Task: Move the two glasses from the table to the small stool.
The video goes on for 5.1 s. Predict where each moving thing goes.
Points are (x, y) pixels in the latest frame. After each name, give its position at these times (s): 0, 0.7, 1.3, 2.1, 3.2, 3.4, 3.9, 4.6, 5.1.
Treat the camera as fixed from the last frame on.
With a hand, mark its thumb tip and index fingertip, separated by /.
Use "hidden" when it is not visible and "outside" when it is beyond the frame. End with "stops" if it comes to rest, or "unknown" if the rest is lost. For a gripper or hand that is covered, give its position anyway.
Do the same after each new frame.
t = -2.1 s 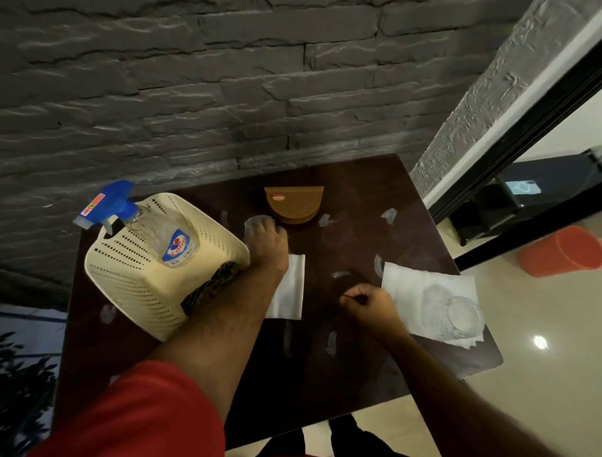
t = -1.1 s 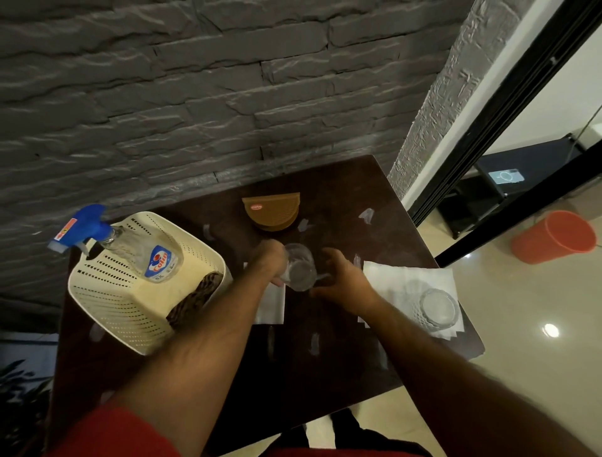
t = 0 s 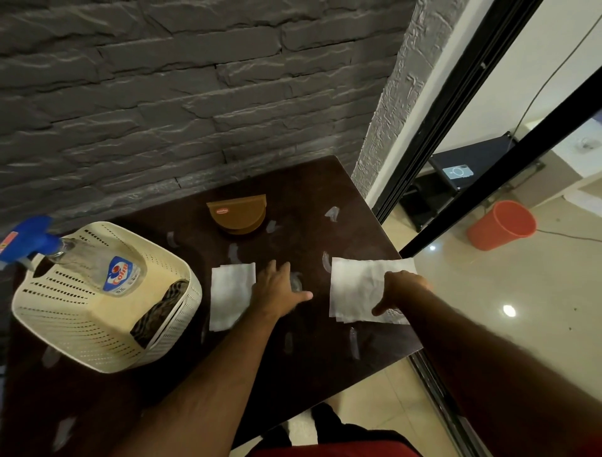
clear drinking glass: (293, 284) (293, 284) (289, 288) (276, 298) outside outside outside outside outside
clear drinking glass: hidden (336, 269) (347, 281) (328, 279) outside outside outside outside outside
left hand: (311, 293)/(286, 260) (304, 310)/(275, 259) (302, 310)/(268, 262) (295, 307)/(255, 287) outside outside outside outside outside
right hand: (372, 318)/(390, 290) (333, 281)/(339, 266) (335, 299)/(353, 271) (319, 304)/(329, 263) outside outside outside outside outside

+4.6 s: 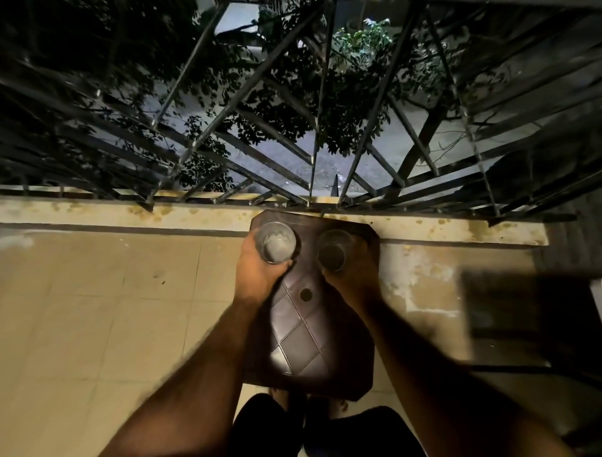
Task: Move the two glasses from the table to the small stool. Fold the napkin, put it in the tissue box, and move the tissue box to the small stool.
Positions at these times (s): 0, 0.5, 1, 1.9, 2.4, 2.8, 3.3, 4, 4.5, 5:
left hand: (295, 265)/(264, 233) (306, 269)/(275, 224) outside outside outside outside outside outside outside outside
right hand: (321, 271)/(347, 240) (351, 271)/(379, 236) outside outside outside outside unknown

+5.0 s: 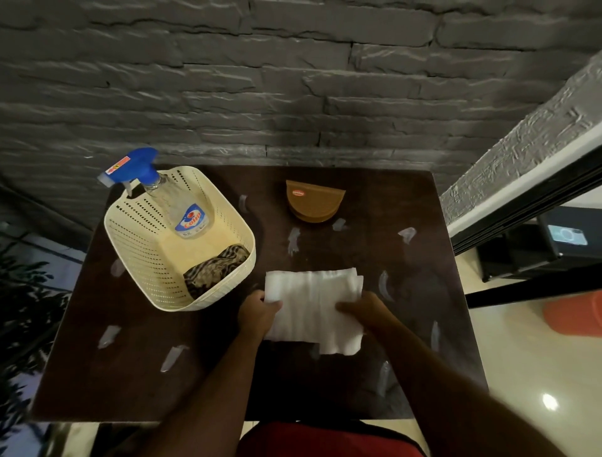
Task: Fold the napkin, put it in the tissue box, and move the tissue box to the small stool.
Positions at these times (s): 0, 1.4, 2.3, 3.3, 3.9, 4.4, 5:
small folded white napkin: (341, 314) (339, 296) hidden hidden hidden hidden hidden
large white paper napkins: (309, 306) (313, 306) (342, 298) (342, 306) stops
brown semicircular napkin holder: (314, 201) (314, 201) (314, 201) (314, 201) (315, 202) (316, 207) (333, 231)
left hand: (281, 302)/(271, 301) (282, 308)/(275, 305) (361, 309)/(354, 300) (326, 287)/(321, 268) (300, 220)/(306, 189) (304, 197)/(306, 197) (312, 221)/(311, 209)
right hand: (337, 306)/(342, 303) (323, 312)/(320, 298) (359, 297)/(360, 307) (349, 278)/(351, 275) (322, 218)/(325, 185) (330, 201)/(325, 197) (354, 218)/(350, 207)

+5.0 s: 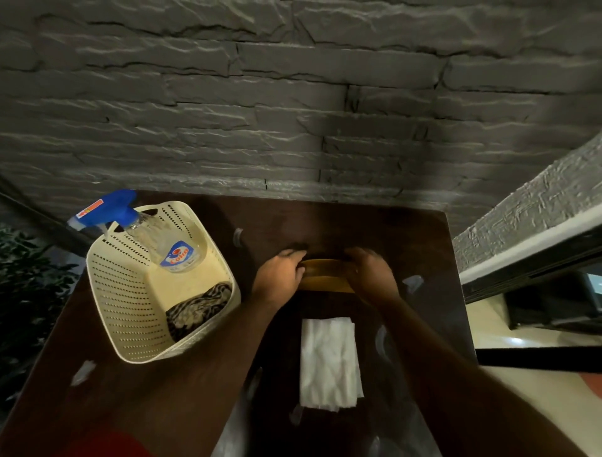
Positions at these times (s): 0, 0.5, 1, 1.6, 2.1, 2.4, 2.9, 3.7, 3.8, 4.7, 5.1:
large white paper napkins: (329, 363) (330, 363) (357, 366) (335, 346) (323, 320) (327, 260) (328, 269) (321, 268) (327, 268) (326, 271) (330, 266)
left hand: (303, 265)/(304, 250) (314, 348)/(300, 344) (347, 347)/(345, 340) (339, 355)/(335, 302) (313, 308)/(312, 301) (315, 253)/(316, 251) (315, 271)/(317, 265) (318, 276)/(316, 262) (314, 270)/(316, 259) (298, 263)/(306, 266) (305, 265)/(308, 251)
right hand: (349, 264)/(346, 250) (359, 345)/(362, 345) (360, 341)/(359, 343) (346, 348)/(340, 338) (345, 311)/(342, 301) (348, 260)/(342, 253) (350, 270)/(344, 262) (334, 269)/(341, 260) (337, 273)/(339, 259) (358, 271)/(349, 265) (353, 264)/(347, 248)

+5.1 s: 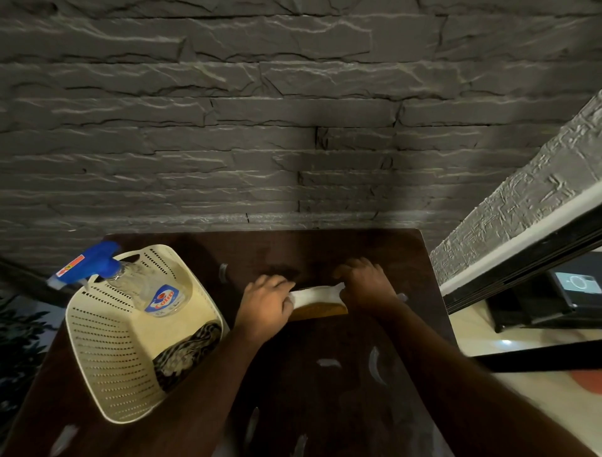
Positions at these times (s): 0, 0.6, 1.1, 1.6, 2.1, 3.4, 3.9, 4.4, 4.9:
large white paper napkins: (317, 296) (317, 297) (314, 297) (307, 320) outside outside outside outside outside
brown semicircular napkin holder: (318, 309) (316, 308) (316, 308) (311, 334) outside outside outside outside outside
left hand: (292, 297)/(294, 282) (296, 299)/(295, 286) (306, 310)/(303, 286) (295, 341)/(287, 315) outside outside outside outside outside
right hand: (339, 291)/(332, 276) (348, 288)/(338, 283) (331, 306)/(325, 284) (325, 327)/(313, 306) outside outside outside outside outside

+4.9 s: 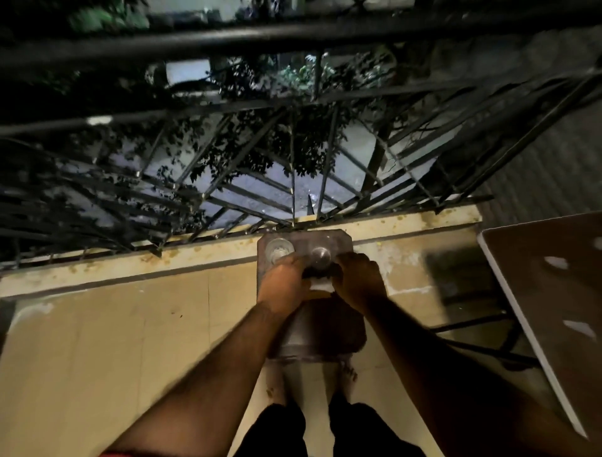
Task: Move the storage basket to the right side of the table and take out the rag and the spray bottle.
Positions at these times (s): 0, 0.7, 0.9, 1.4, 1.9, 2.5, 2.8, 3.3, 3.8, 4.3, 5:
left hand: (312, 278)/(313, 256) outside outside outside outside outside outside outside outside outside outside
right hand: (331, 275)/(335, 263) outside outside outside outside outside outside outside outside outside outside

